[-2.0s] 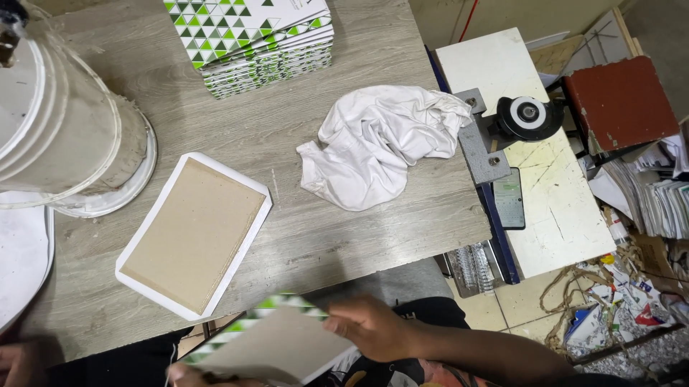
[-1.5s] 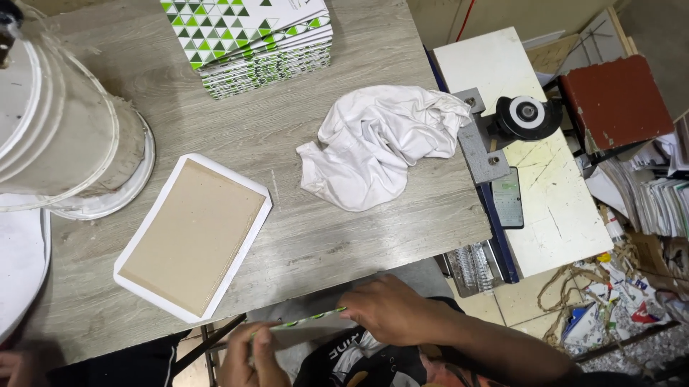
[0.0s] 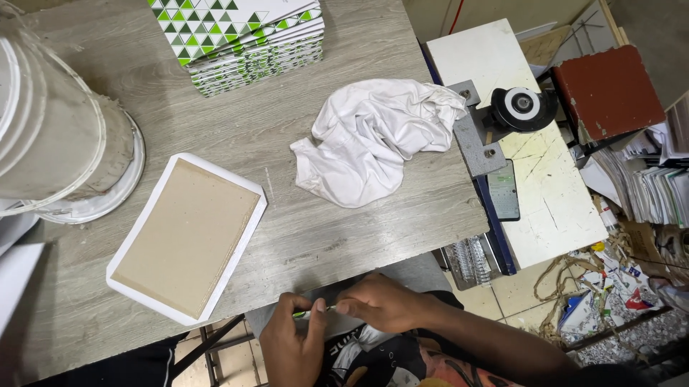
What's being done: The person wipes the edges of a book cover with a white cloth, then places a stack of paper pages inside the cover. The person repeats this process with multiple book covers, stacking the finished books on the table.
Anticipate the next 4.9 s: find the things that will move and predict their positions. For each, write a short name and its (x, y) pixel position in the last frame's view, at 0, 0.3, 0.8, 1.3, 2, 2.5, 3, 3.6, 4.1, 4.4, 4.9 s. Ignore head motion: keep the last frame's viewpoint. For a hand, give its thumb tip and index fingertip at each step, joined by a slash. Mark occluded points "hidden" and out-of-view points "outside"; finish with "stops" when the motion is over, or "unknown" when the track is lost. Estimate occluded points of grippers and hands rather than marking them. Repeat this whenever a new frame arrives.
cardboard book cover with green and white border: (328, 313) (326, 318) (321, 321) (324, 327) (314, 322) (340, 284) (319, 251) (230, 49) outside outside (276, 29)
stack of green and white patterned book covers: (245, 43) (245, 43) (245, 43) (245, 43) (245, 43) (245, 43) (245, 43) (243, 25) (240, 11) (247, 6) outside
left hand: (319, 302)/(310, 312) (315, 308)/(308, 321) (295, 310)/(303, 321) (284, 322)/(305, 324) (237, 327)/(246, 335) (284, 308)/(304, 309) (284, 312)/(295, 296) (172, 148)/(196, 138) outside/(177, 21) outside (201, 39)/outside
right hand: (338, 307)/(363, 313) (328, 314)/(362, 313) (335, 310)/(359, 313) (346, 310)/(371, 312) (360, 282)/(363, 291) (384, 213)/(373, 220) (383, 238)/(377, 253) (342, 38)/(332, 45) outside outside (313, 31)/outside

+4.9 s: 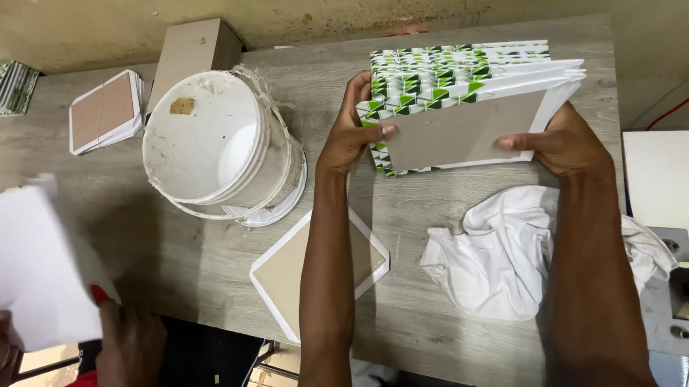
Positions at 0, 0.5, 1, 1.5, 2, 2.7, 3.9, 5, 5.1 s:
cardboard book cover with green and white border: (463, 131) (458, 147) (461, 150) (468, 133) (476, 136) (486, 140) (454, 151) (457, 140) (457, 133)
stack of green and white patterned book covers: (463, 99) (459, 98) (466, 101) (472, 94) (520, 109) (466, 108) (451, 115) (458, 101) (457, 102)
left hand: (392, 130)/(373, 76) (377, 93)/(359, 57) (443, 108)/(395, 53) (454, 137)/(428, 68) (480, 176)/(423, 112) (473, 141)/(457, 71) (415, 169)/(342, 77) (418, 132)/(364, 82) (411, 118)/(363, 81)
right hand: (501, 143)/(499, 101) (558, 121)/(548, 41) (539, 89)/(550, 34) (491, 131)/(541, 42) (464, 195)/(442, 89) (505, 151)/(541, 42) (499, 147)/(526, 48) (485, 130)/(543, 49) (485, 115)/(538, 50)

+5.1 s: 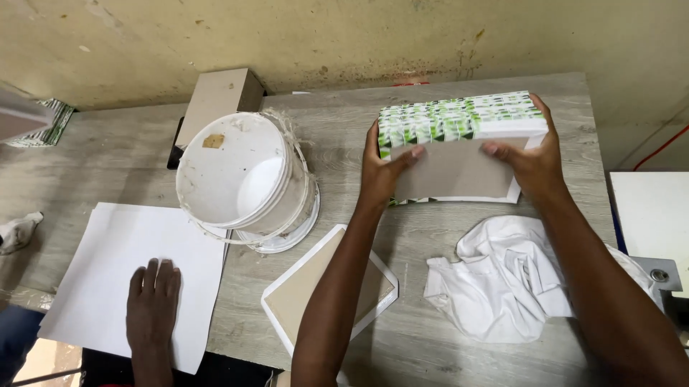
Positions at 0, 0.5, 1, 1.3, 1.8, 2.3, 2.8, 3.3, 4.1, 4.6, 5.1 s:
cardboard book cover with green and white border: (461, 167) (454, 155) (448, 154) stops
stack of green and white patterned book covers: (461, 140) (457, 165) (445, 178) stops
cardboard book cover with white paper flaps: (318, 290) (318, 290) (318, 290) (318, 290) (318, 290) (338, 321) outside outside (414, 349) (422, 371) (418, 354)
white cloth: (506, 275) (506, 275) (525, 260) (530, 236) stops
left hand: (422, 152)/(378, 121) (416, 119)/(382, 104) outside/(266, 372) outside/(284, 383) outside/(282, 376) outside/(256, 372) (347, 374)/(352, 364) (371, 351)/(384, 339) (383, 311)/(389, 295) (393, 319)/(401, 309) (382, 306)/(392, 296)
right hand: (485, 151)/(528, 99) (470, 116)/(513, 107) (457, 303)/(453, 273) (422, 277)/(417, 270) (410, 269)/(409, 268) (389, 337)/(381, 295) (475, 381)/(469, 351) (457, 358)/(449, 327) outside outside/(519, 345) (462, 336)/(464, 312)

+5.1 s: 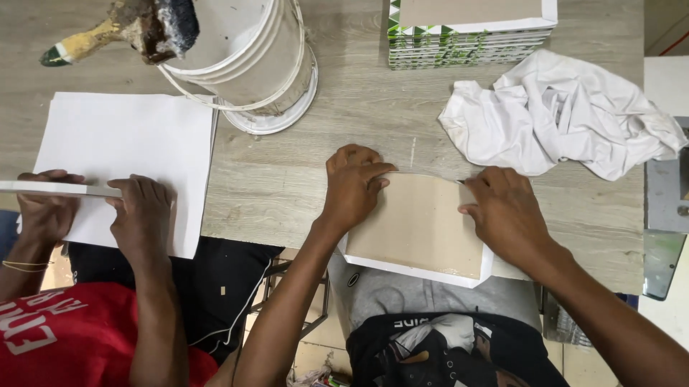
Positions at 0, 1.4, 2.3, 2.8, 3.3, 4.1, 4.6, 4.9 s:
cardboard book cover with white paper flaps: (420, 226) (419, 232) (408, 230) (405, 228) (410, 235) (403, 239) (432, 258) (421, 232)
white cloth: (554, 116) (539, 135) (483, 151) (434, 138) (550, 147) (557, 167) stops
left hand: (385, 181)/(396, 171) (414, 213)/(405, 178) (377, 211)/(385, 194) (368, 208)/(383, 196) (381, 222)/(385, 204) (373, 263)/(373, 242) (384, 226)/(396, 208) (371, 188)/(392, 174)
right hand: (466, 207)/(470, 186) (472, 205)/(470, 215) (430, 195)/(430, 198) (365, 167)/(361, 182) (515, 184)/(511, 190) (457, 258)/(458, 254) (463, 236)/(469, 204) (457, 228)/(464, 194)

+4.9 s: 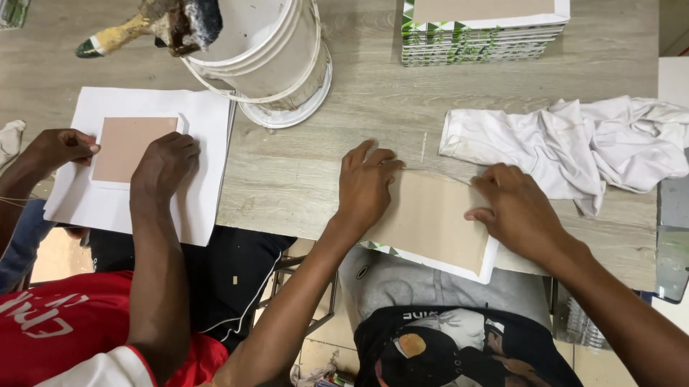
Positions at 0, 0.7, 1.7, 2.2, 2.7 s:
white cloth: (576, 148) (542, 132) (497, 125) (487, 126) (519, 132)
left hand: (382, 177)/(402, 164) (432, 203)/(450, 197) (398, 192)/(406, 172) (393, 194)/(401, 190) (384, 198)/(401, 190)
right hand: (467, 216)/(475, 183) (470, 195)/(462, 197) (465, 194)/(462, 202) (378, 157)/(377, 165) (459, 192)/(452, 199)

